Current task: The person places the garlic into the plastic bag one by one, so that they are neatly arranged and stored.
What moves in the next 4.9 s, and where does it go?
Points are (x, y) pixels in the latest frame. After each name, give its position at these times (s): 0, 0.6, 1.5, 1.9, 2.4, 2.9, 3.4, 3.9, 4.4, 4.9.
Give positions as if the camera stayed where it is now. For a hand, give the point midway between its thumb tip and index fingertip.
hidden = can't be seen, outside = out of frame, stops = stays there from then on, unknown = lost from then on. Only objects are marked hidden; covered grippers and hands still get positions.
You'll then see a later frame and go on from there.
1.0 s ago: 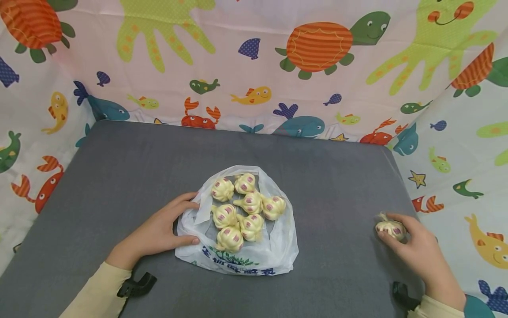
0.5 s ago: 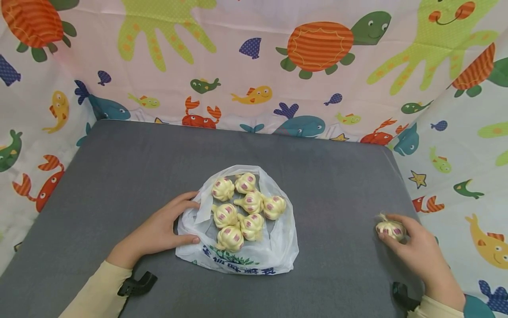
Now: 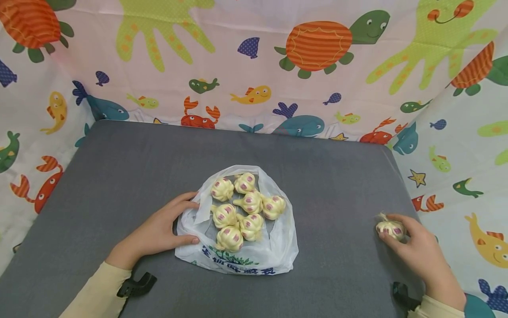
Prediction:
garlic bulb with purple marks: (391, 230) (391, 228) (373, 213) (364, 206) (348, 199) (335, 196) (322, 195) (312, 192) (300, 190) (291, 189)
right hand: (382, 223) (381, 222) (365, 209) (356, 202) (340, 196) (329, 194) (315, 193) (306, 191) (295, 189) (284, 190)

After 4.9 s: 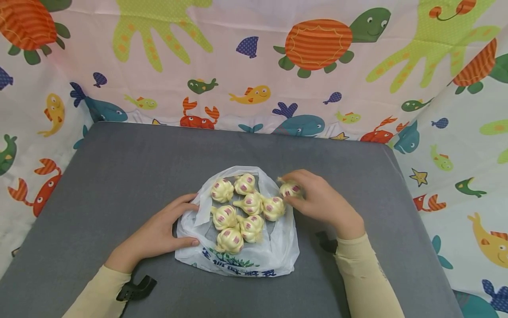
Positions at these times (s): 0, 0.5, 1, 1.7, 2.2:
garlic bulb with purple marks: (291, 190) (285, 192) (276, 197) (270, 199) (269, 201)
right hand: (284, 190) (280, 191) (271, 195) (264, 197) (262, 197)

